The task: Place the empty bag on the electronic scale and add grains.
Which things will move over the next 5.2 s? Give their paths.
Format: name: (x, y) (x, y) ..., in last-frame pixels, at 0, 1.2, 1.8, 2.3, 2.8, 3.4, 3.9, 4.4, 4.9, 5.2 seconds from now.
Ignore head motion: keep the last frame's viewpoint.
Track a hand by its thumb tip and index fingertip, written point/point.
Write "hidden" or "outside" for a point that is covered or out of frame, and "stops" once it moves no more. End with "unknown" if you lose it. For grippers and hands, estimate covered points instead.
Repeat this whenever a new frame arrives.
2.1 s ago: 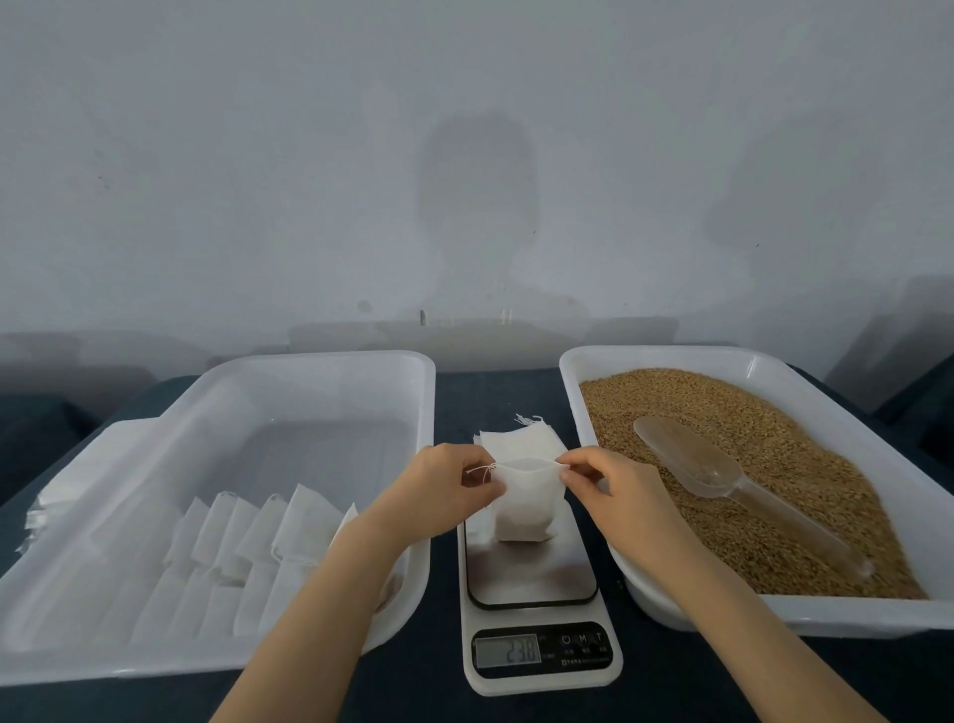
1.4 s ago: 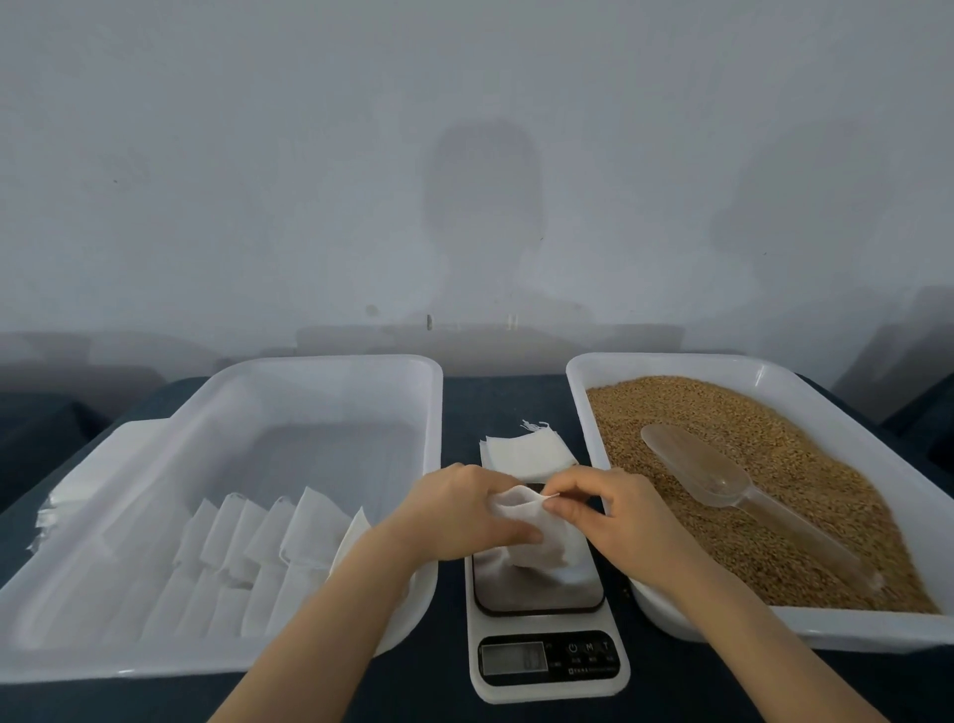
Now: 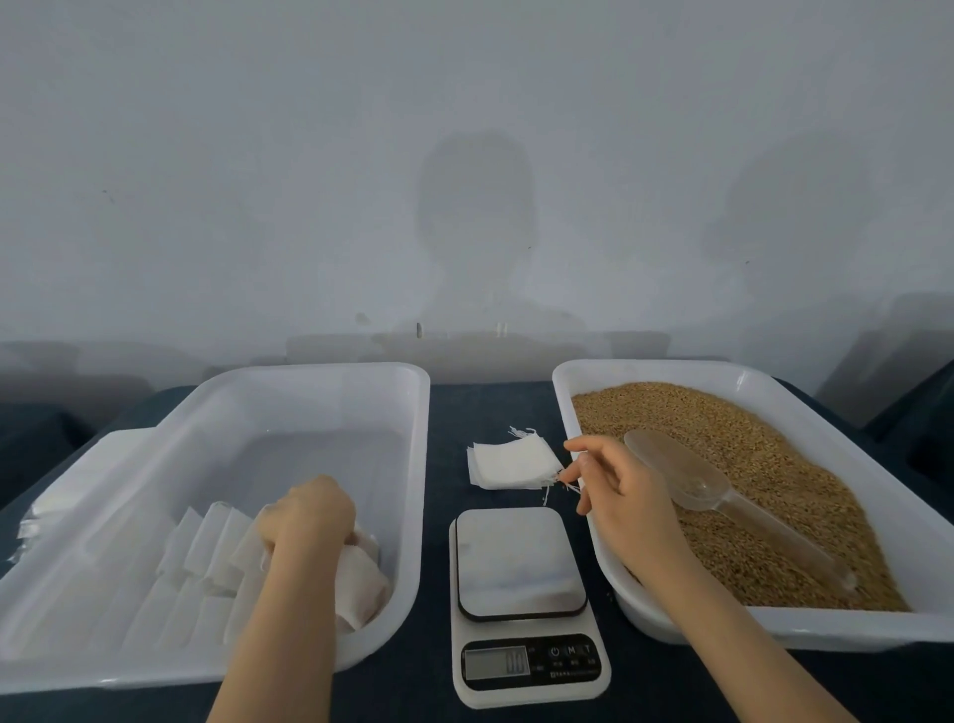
white drawstring bag: (274, 525) (334, 518) stops
white drawstring bag: (513, 461) (516, 420) (528, 500) (536, 497) (544, 523) (531, 522) (526, 505) (532, 502) (535, 513) (531, 504)
left hand: (336, 524)/(315, 504) (482, 434)/(494, 430) (508, 474)/(525, 487) (504, 442)/(501, 430) (562, 507)/(565, 508) (541, 485)/(535, 503) (563, 521)/(542, 483) (536, 523)/(553, 460) (563, 550)/(551, 477) (568, 527)/(545, 476)
right hand: (584, 457)/(565, 448) (593, 454)/(580, 435) (548, 486)/(529, 462) (555, 474)/(547, 477) (540, 492)/(535, 481) (540, 494)/(546, 495) (540, 502)/(530, 501) (537, 509)/(534, 524) (540, 507)/(543, 530) (545, 498)/(536, 519)

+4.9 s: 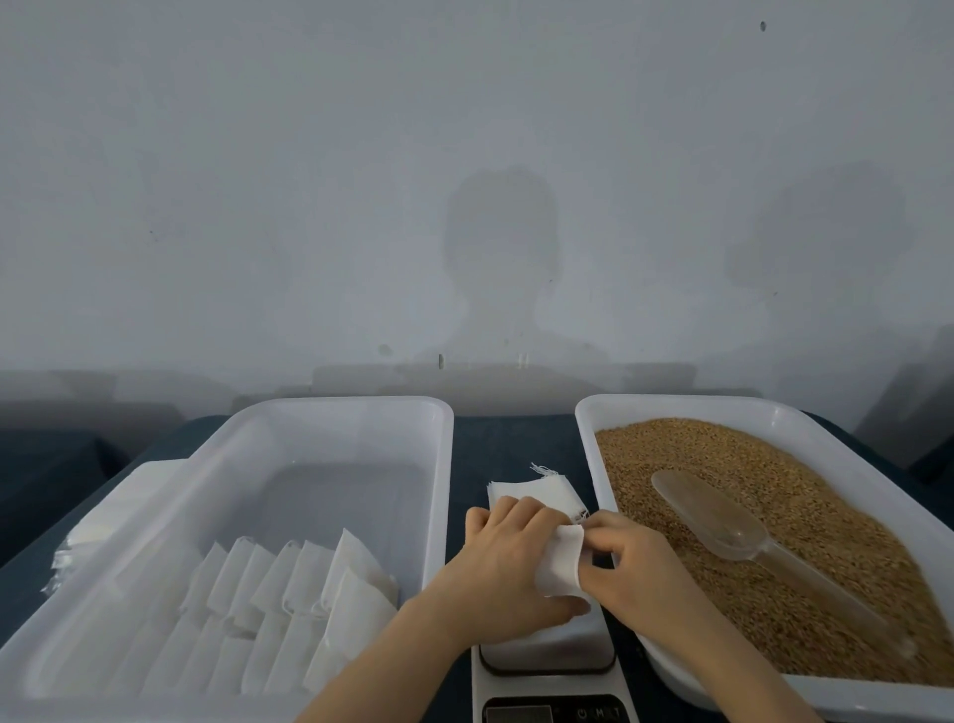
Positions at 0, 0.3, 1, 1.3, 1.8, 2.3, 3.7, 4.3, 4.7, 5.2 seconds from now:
white drawstring bag: (560, 564) (557, 554) (550, 569) (547, 569) (547, 570) (545, 569) (541, 571) (553, 569) stops
clear plastic scoop: (750, 540) (750, 540) (748, 533) (740, 518) (728, 522) (739, 525) (629, 503) (607, 490) (704, 455) (738, 544)
left hand: (589, 601)/(576, 521) (594, 578)/(569, 521) (582, 578)/(564, 523) (582, 583)/(561, 526) (582, 582)/(560, 526) (578, 584)/(555, 527) (582, 583)/(559, 528) (579, 570)/(558, 526) (570, 565)/(553, 532) (572, 565)/(553, 530)
right hand: (565, 555)/(568, 580) (570, 545)/(561, 569) (752, 548)/(763, 540) (756, 523)/(746, 492) (746, 536)/(737, 510) (774, 542)/(754, 508) (715, 491)/(647, 480) (695, 481)/(641, 453) (823, 476)/(746, 425) (792, 549)/(729, 514)

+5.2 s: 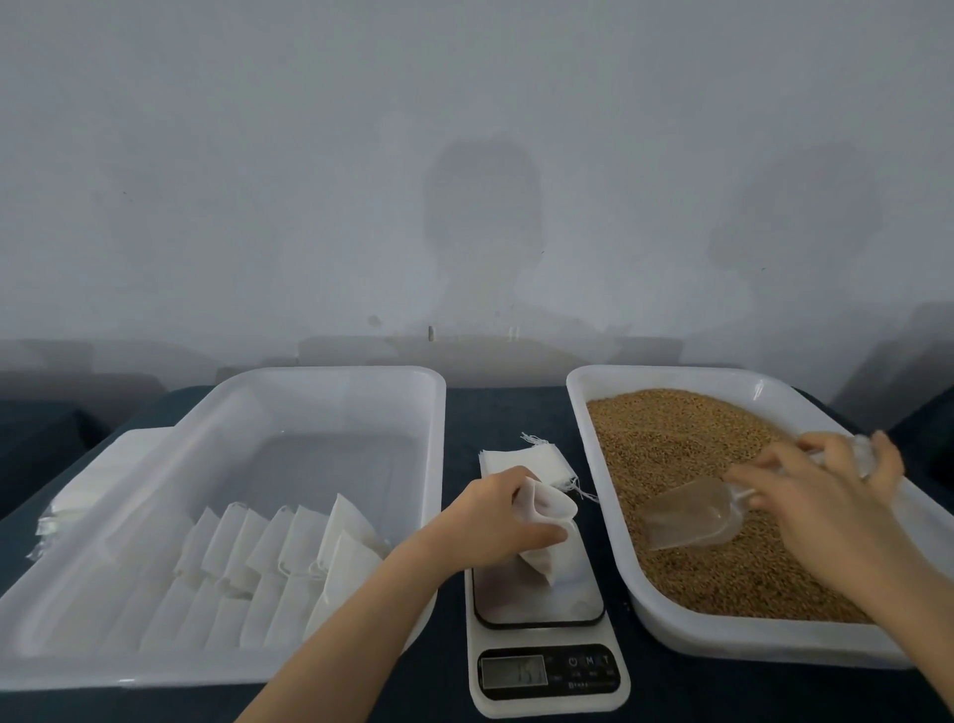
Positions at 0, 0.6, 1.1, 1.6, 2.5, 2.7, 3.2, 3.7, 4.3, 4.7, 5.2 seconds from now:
clear plastic scoop: (724, 504) (748, 513) (682, 467) (655, 457) (614, 450) (616, 453) (695, 439) (733, 515) (743, 520) (718, 476) (663, 463)
right hand: (774, 508)/(716, 477) (779, 519)/(759, 488) (715, 463)/(694, 434) (693, 463)/(660, 436) (695, 443)/(627, 419) (695, 444)/(626, 419) (765, 445)/(708, 408) (774, 528)/(730, 495) (775, 527)/(754, 494) (747, 475)/(722, 442) (691, 459)/(662, 436)

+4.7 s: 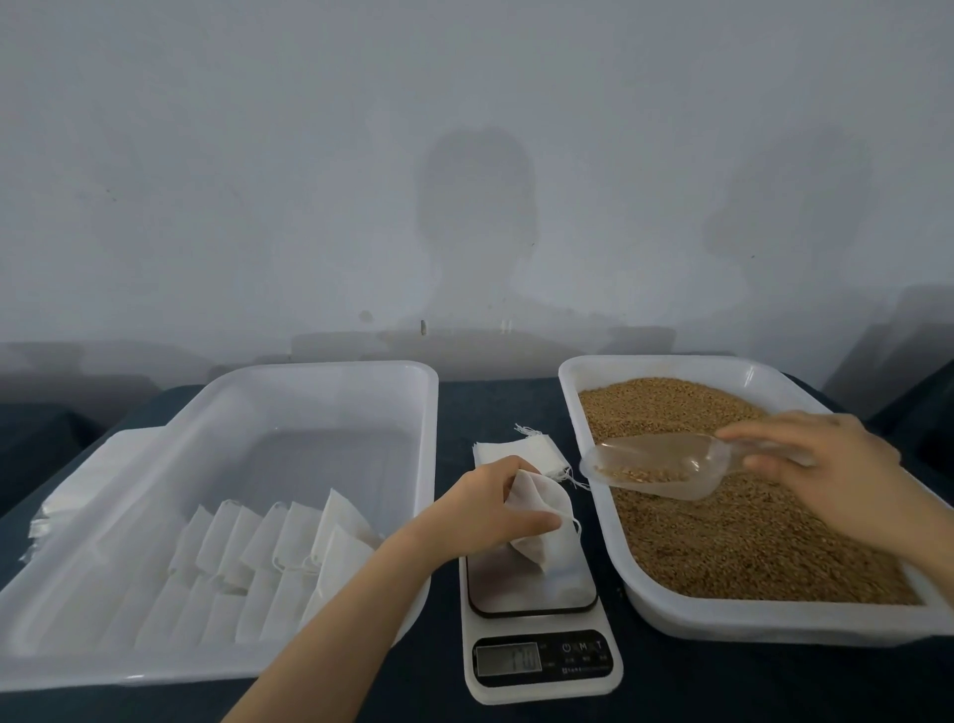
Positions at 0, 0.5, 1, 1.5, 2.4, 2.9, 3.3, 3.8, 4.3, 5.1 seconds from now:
white drawstring bag: (538, 517) (537, 514) (534, 515) (532, 514) (525, 493) (529, 496) (526, 509) stops
clear plastic scoop: (707, 462) (652, 450) (615, 436) (650, 403) (686, 470) stops
left hand: (561, 516)/(543, 481) (562, 518)/(544, 481) (560, 517)/(545, 477) (522, 480)/(519, 488) (510, 448)/(510, 459) (507, 452)/(508, 460) (510, 468)/(509, 480) (507, 446)/(510, 477) (505, 447)/(512, 470) (504, 444)/(516, 469)
right hand: (736, 460)/(710, 428) (680, 446)/(651, 424) (661, 429)/(616, 409) (711, 412)/(677, 380) (542, 470)/(542, 462) (553, 470)/(558, 482) (556, 476)/(549, 480) (555, 468)/(544, 473) (560, 464)/(546, 474) (560, 463)/(549, 480)

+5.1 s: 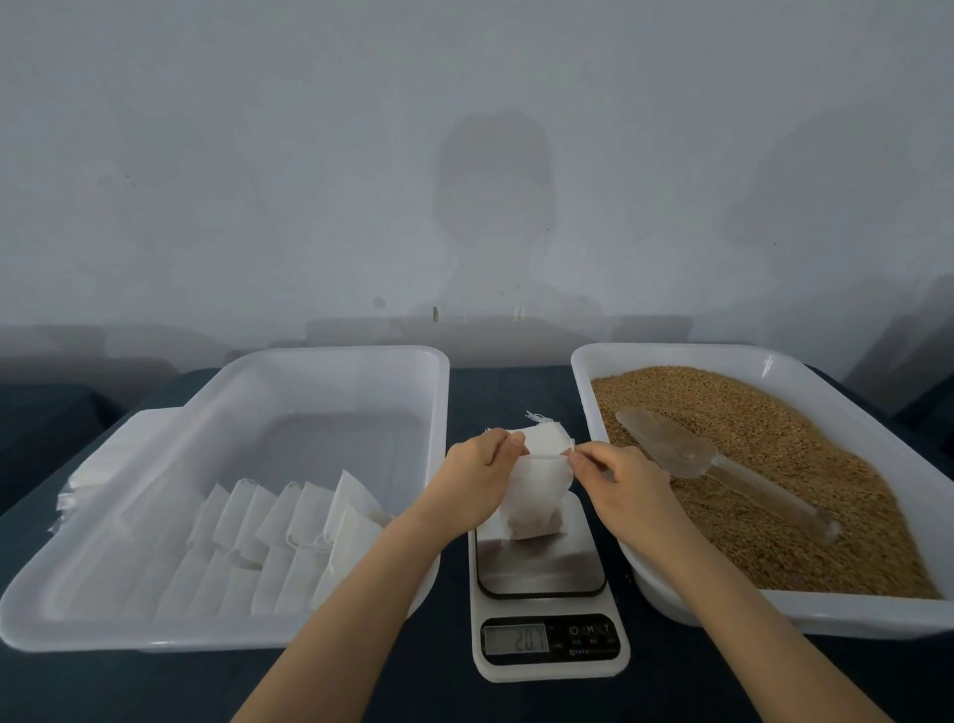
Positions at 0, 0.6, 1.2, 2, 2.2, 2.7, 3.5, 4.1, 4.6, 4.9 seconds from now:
clear plastic scoop: (701, 458) (701, 458) (701, 458) (701, 458) (701, 458) (701, 458) (700, 455) (701, 471) (754, 477) (746, 454)
left hand: (514, 428)/(527, 454) (522, 447)/(527, 457) (527, 460)/(533, 469) (533, 468)/(539, 462) (532, 464)/(536, 468) (527, 469)/(531, 475) (519, 467)/(530, 475) (509, 466)/(525, 475) (516, 471)/(527, 475) (522, 471)/(527, 476)
right hand: (570, 448)/(559, 465) (570, 448)/(555, 461) (538, 489)/(534, 479) (559, 458)/(549, 470) (551, 470)/(543, 471) (551, 447)/(551, 459) (727, 474)/(741, 478) (738, 486)/(723, 461) (805, 509)/(789, 481) (800, 492)/(771, 450)

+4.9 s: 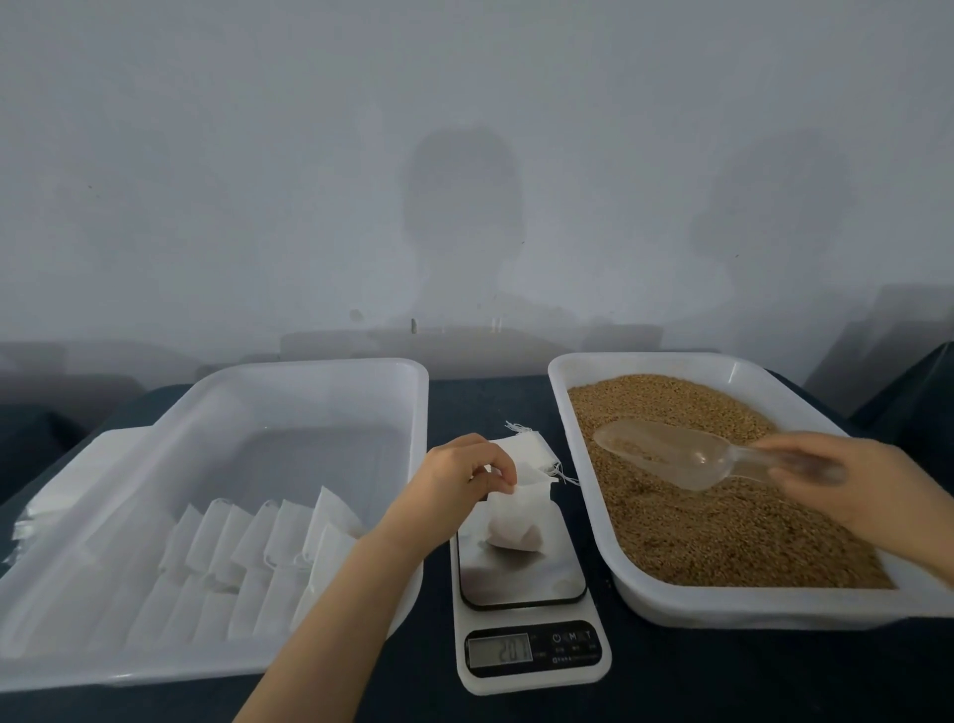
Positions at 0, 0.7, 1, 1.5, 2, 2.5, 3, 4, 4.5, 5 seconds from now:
white drawstring bag: (517, 517) (515, 521) (515, 521) (517, 520) (520, 515) (511, 498) (515, 491) (513, 514) stops
clear plastic scoop: (715, 459) (618, 440) (609, 430) (626, 437) (690, 455) (681, 462) stops
left hand: (504, 482)/(509, 486) (510, 485)/(516, 487) (511, 488)/(517, 489) (508, 485)/(514, 489) (514, 484)/(514, 483) (503, 465)/(504, 478) (495, 456)/(495, 465) (502, 461)/(480, 494) stops
right hand: (766, 493)/(738, 454) (664, 428)/(638, 416) (644, 396)/(615, 383) (670, 427)/(643, 415) (717, 478)/(714, 473) (526, 484)/(520, 451) (538, 456)/(537, 465) (541, 474)/(533, 467) (547, 471)/(535, 467) (548, 470)/(534, 469)

